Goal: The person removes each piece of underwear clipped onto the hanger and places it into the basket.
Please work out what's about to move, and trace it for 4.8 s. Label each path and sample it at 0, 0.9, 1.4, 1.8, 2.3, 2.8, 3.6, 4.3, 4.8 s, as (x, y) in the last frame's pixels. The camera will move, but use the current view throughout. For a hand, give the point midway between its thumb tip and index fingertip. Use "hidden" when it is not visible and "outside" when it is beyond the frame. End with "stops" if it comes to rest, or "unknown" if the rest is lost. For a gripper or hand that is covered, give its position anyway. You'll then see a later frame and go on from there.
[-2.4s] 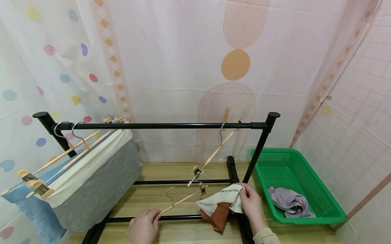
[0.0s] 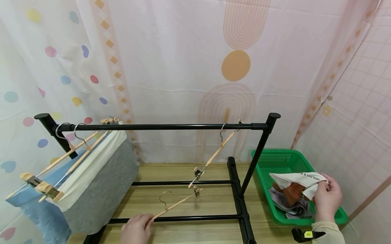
rust-orange underwear with white waistband: (296, 186) (291, 194) (290, 193) (288, 193) (288, 193) (289, 192) (292, 196) stops
wooden clip hanger: (168, 209) (163, 203) (161, 197) (162, 189) (163, 179) (165, 170) (167, 158) (174, 147) (179, 145)
left hand: (145, 219) (140, 212) (138, 207) (138, 198) (140, 187) (140, 177) (142, 166) (148, 155) (155, 152)
right hand: (309, 176) (300, 183) (284, 189) (280, 193) (280, 192) (279, 190) (255, 189) (241, 196) (233, 199)

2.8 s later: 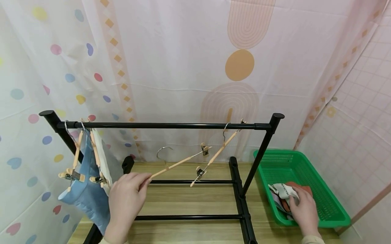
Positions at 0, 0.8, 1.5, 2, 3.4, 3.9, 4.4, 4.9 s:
wooden clip hanger: (167, 169) (170, 156) (176, 146) (182, 144) (186, 146) stops
left hand: (143, 175) (145, 164) (151, 154) (157, 151) (163, 156) (152, 163) (142, 172) (130, 165)
right hand: (281, 191) (257, 189) (243, 196) (235, 199) (245, 182) (243, 186) (239, 189) (234, 193)

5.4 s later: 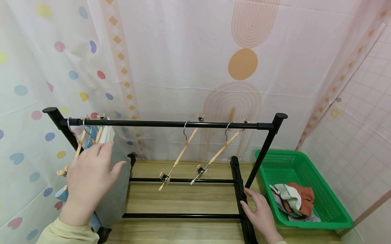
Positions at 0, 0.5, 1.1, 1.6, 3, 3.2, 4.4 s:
gray underwear with cream waistband: (118, 184) (118, 184) (118, 184) (110, 175) (123, 173) (128, 176) (157, 191)
wooden clip hanger: (97, 141) (97, 141) (97, 141) (96, 145) (106, 145) (110, 149) (149, 172)
left hand: (111, 153) (94, 152) (85, 159) (78, 162) (83, 159) (86, 160) (128, 180)
right hand: (233, 194) (232, 195) (226, 198) (222, 200) (218, 199) (217, 198) (215, 189)

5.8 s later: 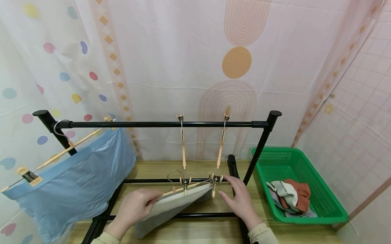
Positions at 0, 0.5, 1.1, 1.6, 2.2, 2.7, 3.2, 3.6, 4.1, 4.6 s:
gray underwear with cream waistband: (172, 206) (174, 208) (179, 210) (189, 209) (198, 208) (201, 209) stops
wooden clip hanger: (177, 190) (182, 194) (188, 196) (196, 192) (202, 189) (203, 193) stops
left hand: (153, 196) (157, 198) (160, 198) (168, 193) (175, 190) (177, 193) stops
right hand: (211, 182) (209, 183) (210, 188) (219, 184) (228, 181) (229, 184) stops

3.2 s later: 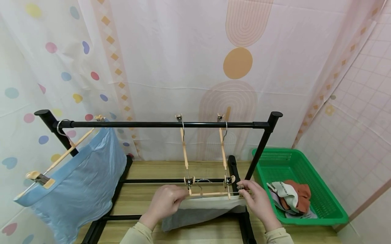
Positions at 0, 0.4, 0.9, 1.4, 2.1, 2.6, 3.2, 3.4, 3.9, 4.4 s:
gray underwear with cream waistband: (202, 210) (202, 210) (202, 211) (203, 212) (202, 216) stops
right hand: (229, 187) (228, 187) (229, 186) (229, 186) (229, 186) (227, 186) (220, 193) (212, 191) (205, 196) (202, 198)

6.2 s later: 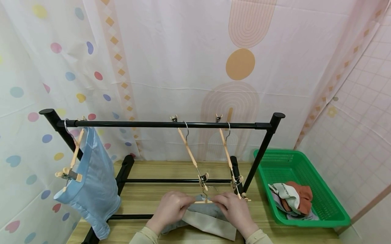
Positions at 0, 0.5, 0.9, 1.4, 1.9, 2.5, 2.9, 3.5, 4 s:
wooden clip hanger: (206, 202) (207, 202) (210, 202) (212, 201) stops
left hand: (185, 201) (185, 201) (181, 196) (174, 190) (172, 192) (173, 195) stops

